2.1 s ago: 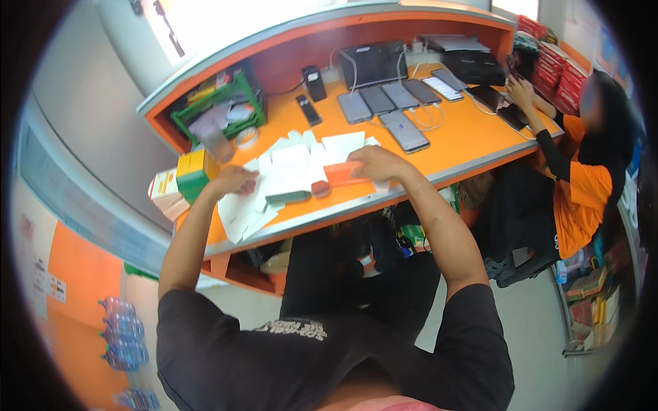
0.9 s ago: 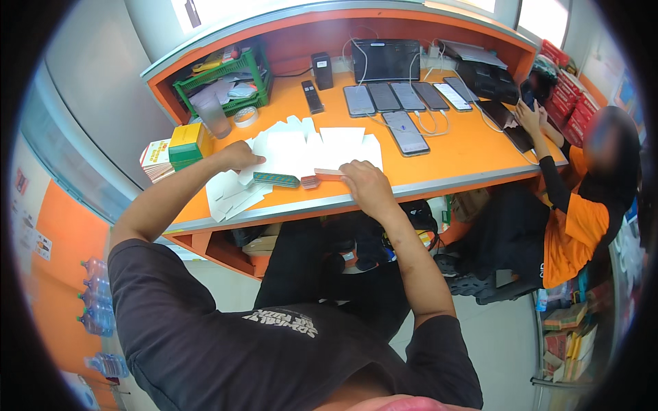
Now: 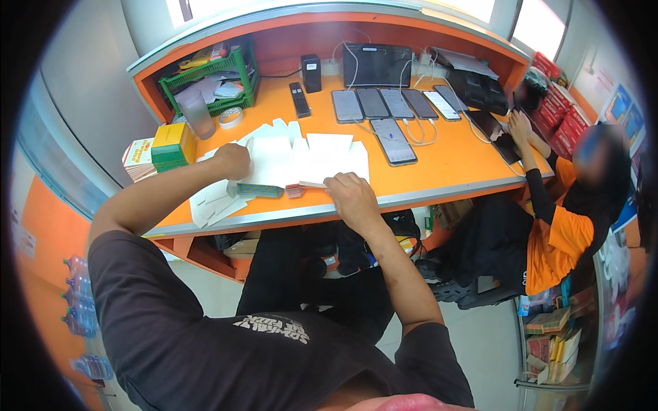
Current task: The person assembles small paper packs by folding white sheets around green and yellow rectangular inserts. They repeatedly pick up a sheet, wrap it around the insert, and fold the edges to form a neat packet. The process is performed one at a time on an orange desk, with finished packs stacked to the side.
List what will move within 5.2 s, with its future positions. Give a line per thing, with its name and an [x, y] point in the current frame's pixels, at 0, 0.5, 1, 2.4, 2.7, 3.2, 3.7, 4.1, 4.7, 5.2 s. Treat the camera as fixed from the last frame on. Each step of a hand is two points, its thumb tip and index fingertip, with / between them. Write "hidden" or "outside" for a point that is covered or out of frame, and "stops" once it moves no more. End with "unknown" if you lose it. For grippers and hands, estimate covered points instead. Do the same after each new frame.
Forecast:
stack of flat white carton blanks with orange and green printed backs: [298, 164] [299, 162] [299, 168] [301, 166] [306, 163] [303, 160] [307, 159] [302, 165] [298, 168] [282, 130]
left hand: [243, 170]/[232, 168] [242, 169]/[237, 167] [242, 171]/[237, 167] [243, 173]/[236, 173] [250, 170]/[246, 162] [248, 167]/[246, 157] [257, 171]/[258, 160] [246, 172]/[242, 170] [242, 172]/[232, 178] [225, 115]/[228, 115]
right hand: [331, 190]/[330, 186] [277, 191]/[278, 161] [272, 203]/[268, 198] [274, 205]/[264, 196] [273, 201]/[269, 196] [272, 197]/[268, 195] [281, 202]/[270, 192] [276, 203]/[266, 192] [274, 206]/[266, 193] [264, 152]/[262, 133]

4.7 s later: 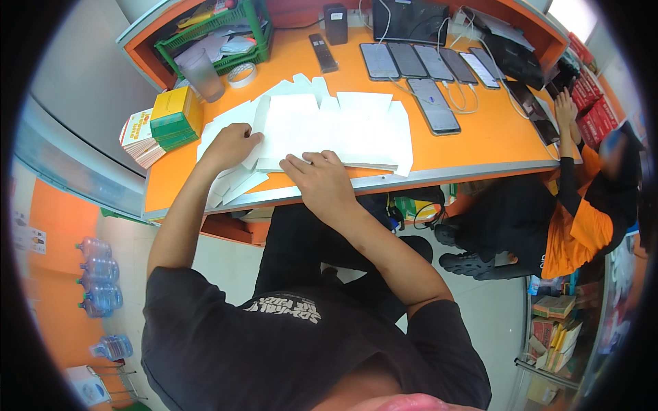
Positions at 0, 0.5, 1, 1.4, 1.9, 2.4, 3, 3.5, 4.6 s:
stack of flat white carton blanks with orange and green printed backs: [326, 130] [311, 87] [289, 142] [298, 168] [306, 167] [288, 164] [302, 170] [290, 162] [289, 168]
left hand: [259, 136]/[248, 143] [237, 72]/[239, 72] [281, 68]/[283, 71] [291, 105]/[288, 101] [296, 97]/[290, 96] [263, 104]/[253, 106] [267, 107]/[257, 106] [262, 101]/[250, 92] [262, 108]/[255, 104]
right hand: [299, 177]/[290, 162] [293, 119]/[289, 94] [312, 59]/[314, 53] [317, 97]/[316, 92] [308, 100]/[307, 98] [303, 97]/[303, 95] [313, 96]/[308, 92] [309, 99]/[307, 91] [307, 98]/[306, 90]

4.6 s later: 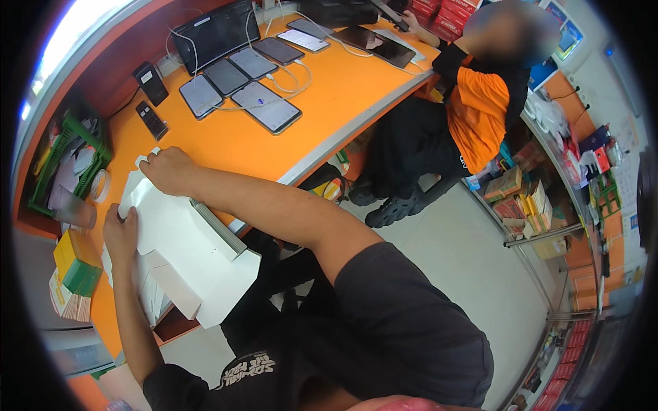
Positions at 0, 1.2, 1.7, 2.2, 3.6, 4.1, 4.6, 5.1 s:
stack of flat white carton blanks with orange and green printed backs: [183, 247] [198, 235] [199, 237] [195, 226] [163, 203] [183, 177] [186, 188] [176, 191]
left hand: [131, 209]/[124, 208] [140, 206]/[139, 206] [145, 205]/[140, 206] [146, 202]/[141, 204] [132, 98]/[136, 90] [153, 211]/[146, 197] [171, 226]/[160, 200] [167, 224]/[158, 191]
right hand: [157, 176]/[153, 169] [163, 170]/[159, 167] [162, 169]/[160, 167] [162, 165]/[161, 163] [155, 122]/[160, 111] [216, 126]/[221, 123] [220, 139]/[225, 133] [197, 146]/[207, 139]

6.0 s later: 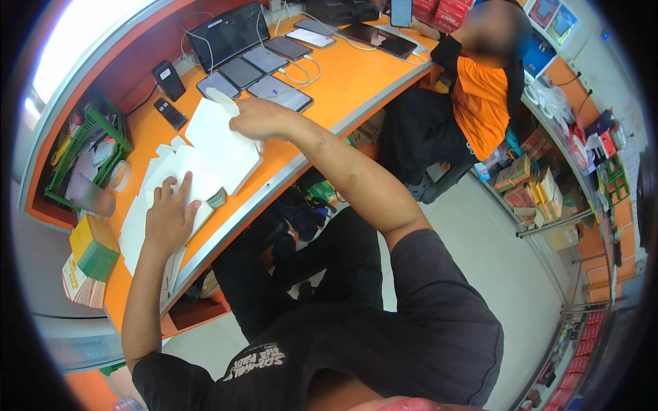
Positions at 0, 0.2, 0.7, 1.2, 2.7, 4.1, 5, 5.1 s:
stack of flat white carton blanks with orange and green printed backs: [204, 173] [203, 172] [204, 169] [200, 171] [201, 169] [199, 175] [193, 197] [179, 212]
left hand: [196, 202]/[186, 175] [195, 203]/[185, 174] [195, 203]/[185, 174] [193, 203]/[185, 173] [195, 204]/[180, 181] [204, 191]/[187, 166] [203, 198]/[193, 167] [187, 195]/[179, 172]
right hand: [236, 127]/[236, 127] [234, 128]/[234, 126] [231, 130]/[234, 124] [226, 135]/[230, 131] [224, 137]/[236, 129] [193, 126]/[201, 124] [173, 176]/[174, 177] [146, 203]/[142, 198]

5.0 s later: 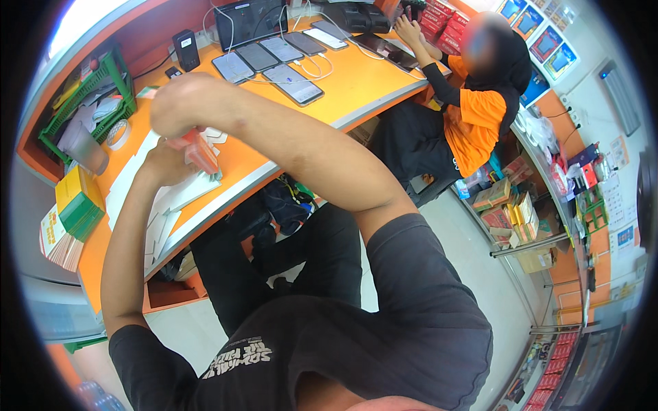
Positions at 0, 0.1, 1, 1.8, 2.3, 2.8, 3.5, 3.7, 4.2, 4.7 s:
stack of flat white carton blanks with orange and green printed backs: [193, 164] [175, 179] [188, 163] [170, 163] [201, 140] [203, 137] [201, 144] [201, 145] [204, 142] [197, 148]
left hand: [200, 170]/[194, 139] [184, 165]/[180, 140] [202, 156]/[196, 132] [145, 171]/[142, 154] [199, 163]/[182, 139] [197, 164]/[182, 139] [200, 159]/[187, 138] [200, 158]/[185, 140] [195, 160]/[186, 136] [197, 164]/[186, 149]
right hand: [184, 134]/[183, 137] [147, 160]/[142, 155] [149, 145]/[158, 139] [117, 194]/[125, 186] [231, 75]/[233, 85] [235, 92]/[234, 89] [230, 98]/[227, 96] [224, 112]/[225, 112] [235, 103]/[240, 110] [231, 113]/[238, 109]

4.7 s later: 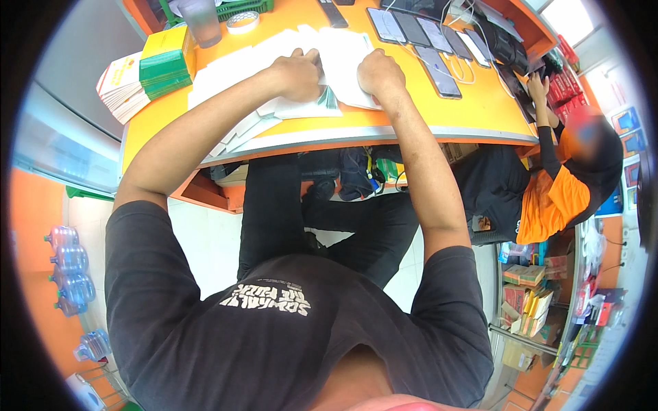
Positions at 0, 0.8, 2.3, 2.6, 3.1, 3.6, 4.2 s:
stack of flat white carton blanks with orange and green printed backs: [325, 74] [309, 54] [298, 59] [304, 68] [316, 70] [328, 73] [335, 72]
left hand: [320, 88]/[313, 69] [254, 37]/[240, 37] [256, 55]/[242, 53] [250, 68]/[232, 75] [253, 67]/[234, 64] [257, 65]/[251, 59] [271, 69]/[269, 63]
right hand: [374, 63]/[380, 64] [385, 52]/[376, 48] [366, 60]/[381, 52] [375, 64]/[391, 51] [270, 89]/[272, 70] [268, 91]/[284, 74] [287, 103]/[298, 92]

